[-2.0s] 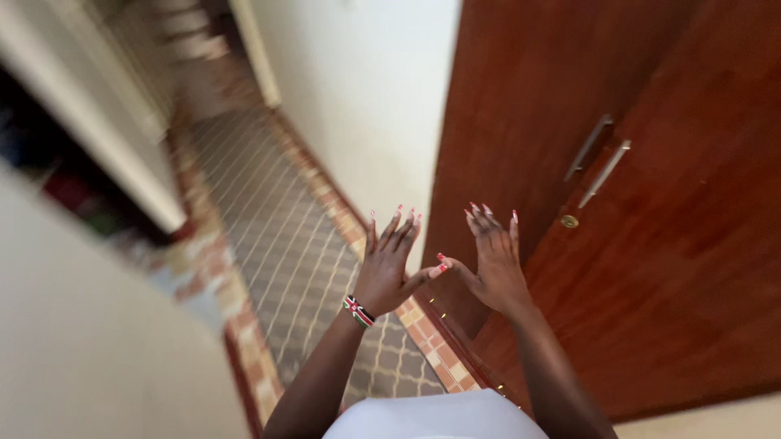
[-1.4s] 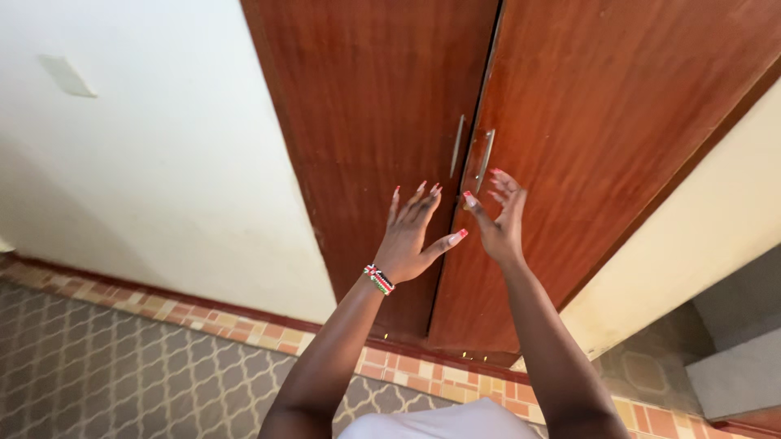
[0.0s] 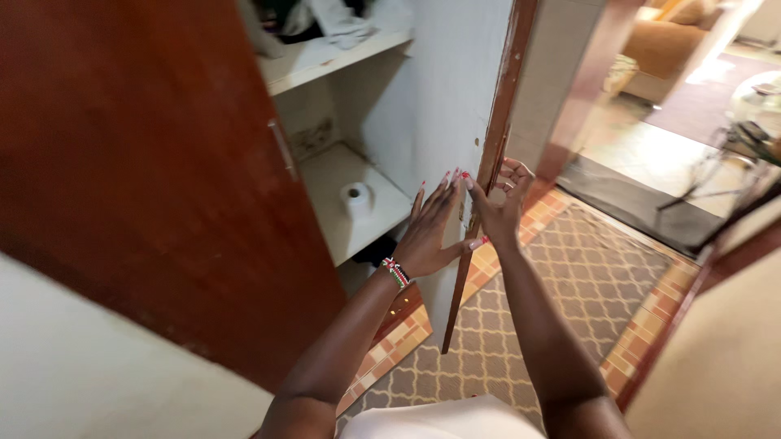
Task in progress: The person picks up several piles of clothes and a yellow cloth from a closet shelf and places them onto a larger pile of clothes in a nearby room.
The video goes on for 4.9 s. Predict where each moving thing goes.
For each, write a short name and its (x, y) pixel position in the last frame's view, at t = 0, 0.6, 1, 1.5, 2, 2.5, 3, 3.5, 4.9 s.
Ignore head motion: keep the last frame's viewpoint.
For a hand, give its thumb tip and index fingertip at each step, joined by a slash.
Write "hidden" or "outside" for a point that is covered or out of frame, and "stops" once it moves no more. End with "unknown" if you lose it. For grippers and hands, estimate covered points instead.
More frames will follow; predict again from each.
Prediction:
right wooden closet door: (470, 152) (511, 101) (489, 91) (466, 80) (458, 78) (452, 79) (455, 86) stops
left wooden closet door: (146, 177) (146, 177) (146, 177) (146, 177) (146, 177) (146, 177) (146, 177) (146, 177) (39, 313)
left hand: (479, 247)/(457, 179) (568, 180)/(552, 118) (572, 150)/(549, 94) (551, 130)/(532, 81) (545, 128)/(530, 79) (544, 128)/(523, 81) (536, 137)/(514, 87) (446, 145)/(399, 98) (125, 320)/outside
right hand: (469, 182)/(507, 162) (556, 144)/(569, 126) (566, 118)/(552, 119) (548, 99)/(533, 104) (541, 95)/(525, 96) (539, 94)/(521, 93) (525, 121)/(553, 105) (409, 139)/(424, 107) (157, 387)/(121, 353)

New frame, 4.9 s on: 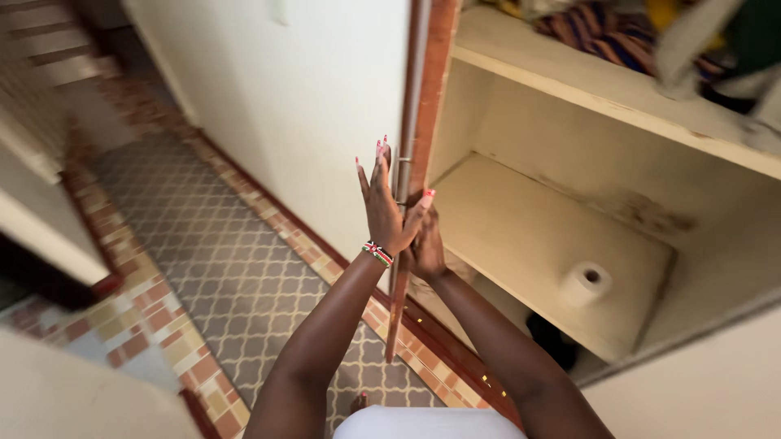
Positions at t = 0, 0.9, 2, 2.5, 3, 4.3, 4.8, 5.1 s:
left wooden closet door: (417, 152) (353, 108) (376, 115) (370, 117) stops
left hand: (431, 194)/(378, 151) (309, 150)/(260, 124) (317, 141)/(267, 109) (315, 145)/(266, 115) (314, 151)/(264, 120) (315, 152)/(266, 123) stops
right hand: (394, 236)/(409, 204) (313, 200)/(337, 147) (313, 195)/(339, 145) (312, 197)/(337, 146) (311, 199)/(337, 148) (311, 202)/(335, 148) stops

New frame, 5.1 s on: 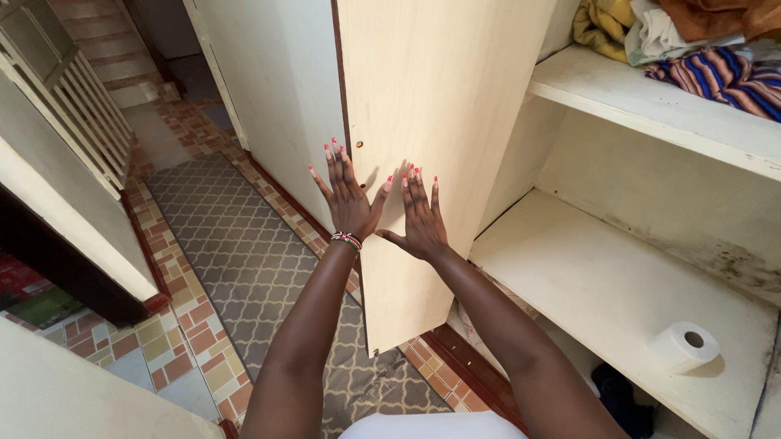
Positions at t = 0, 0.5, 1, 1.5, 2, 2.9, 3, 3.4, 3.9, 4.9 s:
left wooden closet door: (430, 146) (438, 46) stops
bundle of clothes with orange cloth: (722, 19) (722, 19) (722, 19) (722, 19) outside outside outside outside outside outside
left hand: (391, 186)/(344, 153) (454, 200)/(414, 149) (669, 181)/(661, 115) (774, 70)/outside outside outside outside (743, 12)/(730, 9) outside (626, 20)/outside
right hand: (377, 235)/(406, 181) (414, 235)/(438, 183) (631, 197)/(702, 165) outside outside outside outside unknown

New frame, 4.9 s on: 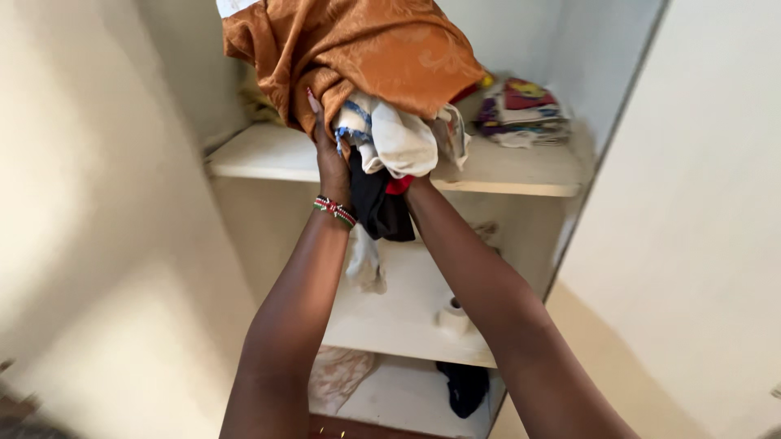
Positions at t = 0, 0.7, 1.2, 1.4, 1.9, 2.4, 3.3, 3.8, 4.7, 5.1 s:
bundle of clothes with orange cloth: (360, 85) (87, 271) outside outside outside outside hidden hidden hidden hidden
left hand: (316, 110)/(319, 88) (87, 345)/(71, 324) outside outside outside outside unknown
right hand: (373, 123)/(378, 112) (138, 314)/(144, 295) outside outside outside outside unknown

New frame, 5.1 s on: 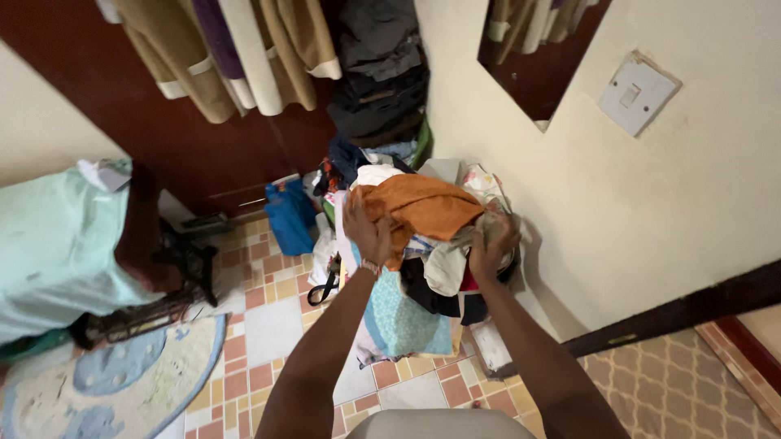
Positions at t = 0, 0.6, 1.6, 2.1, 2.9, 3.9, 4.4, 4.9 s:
bundle of clothes with orange cloth: (427, 222) (417, 215) (463, 223) hidden hidden hidden hidden hidden
left hand: (389, 218)/(375, 201) (422, 226)/(416, 198) outside outside unknown
right hand: (477, 228)/(501, 214) (430, 232)/(441, 205) outside outside unknown

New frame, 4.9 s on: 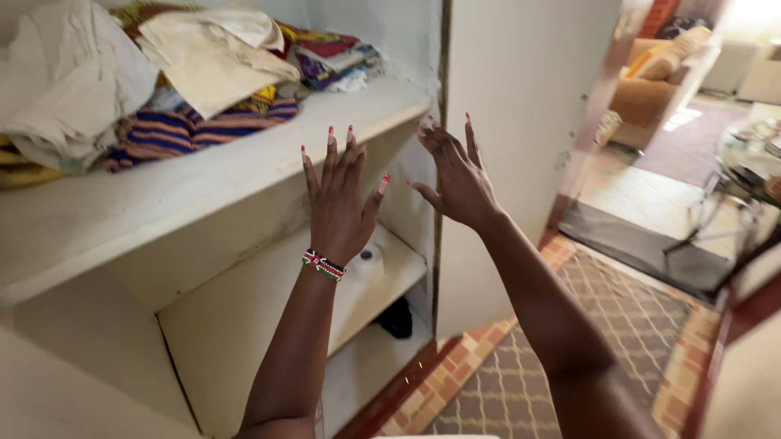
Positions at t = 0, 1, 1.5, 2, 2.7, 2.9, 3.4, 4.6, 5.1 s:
folded stack of colourful printed cloths: (336, 59) (314, 43) (320, 46) (344, 49) (408, 111) (419, 134) (369, 186) hidden hidden
left hand: (385, 184)/(361, 145) (323, 91)/(301, 77) (324, 89)/(302, 77) (387, 120)/(381, 105) (339, 126)/(363, 101) (379, 141)/(367, 131) (352, 210)/(331, 198) unknown
right hand: (411, 186)/(419, 128) (321, 82)/(297, 50) (331, 69)/(318, 55) (358, 69)/(353, 42) (475, 135)/(454, 122) (474, 160)/(459, 153) (440, 205)/(411, 200) outside unknown

